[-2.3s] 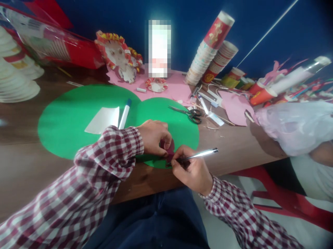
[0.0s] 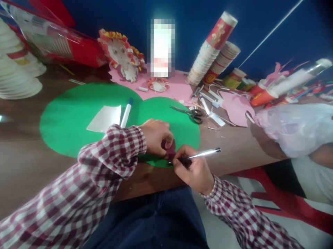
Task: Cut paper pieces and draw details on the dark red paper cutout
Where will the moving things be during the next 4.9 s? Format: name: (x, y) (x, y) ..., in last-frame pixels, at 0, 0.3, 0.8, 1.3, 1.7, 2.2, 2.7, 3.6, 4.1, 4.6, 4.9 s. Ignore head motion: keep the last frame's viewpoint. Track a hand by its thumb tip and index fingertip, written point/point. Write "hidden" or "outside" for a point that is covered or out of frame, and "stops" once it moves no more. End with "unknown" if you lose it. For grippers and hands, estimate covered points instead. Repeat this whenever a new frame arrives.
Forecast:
clear ballpoint pen: (195, 156) (194, 157) (195, 157) (195, 157) (194, 157) (194, 157) (194, 157) (203, 151) (216, 147) (223, 145) (223, 146)
right hand: (175, 162)/(177, 163) (173, 162)/(176, 163) (173, 163)/(176, 164) (173, 164)/(176, 164) (173, 164)/(176, 164) (173, 164)/(176, 164) (173, 163)/(176, 164) (181, 155)/(185, 158) (203, 143)/(202, 147) (215, 140)/(215, 146) (216, 139)/(215, 147)

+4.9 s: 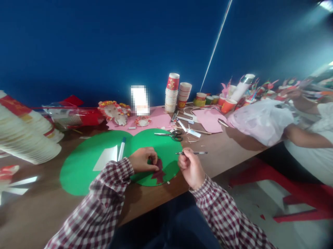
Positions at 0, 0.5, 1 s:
dark red paper cutout: (157, 169) (140, 154) (132, 155)
left hand: (160, 170)/(154, 165) (141, 150)/(142, 146) (117, 135)/(126, 132)

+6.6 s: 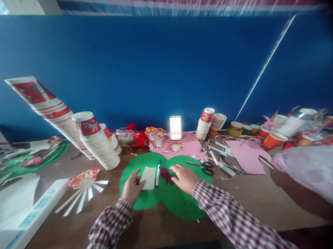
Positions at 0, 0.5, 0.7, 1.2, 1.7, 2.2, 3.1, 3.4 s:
white paper piece: (148, 178) (146, 178) (147, 176) (165, 180) (167, 182) (170, 180) stops
left hand: (145, 180)/(141, 170) (145, 180)/(144, 176) (146, 177)/(146, 175) (166, 175)/(166, 173) (171, 177)/(169, 173) (171, 179)/(170, 174) stops
right hand: (173, 178)/(170, 171) (164, 174)/(165, 170) (166, 169)/(168, 168) (169, 170)/(172, 168) (171, 171)/(174, 167) (169, 171)/(171, 168) stops

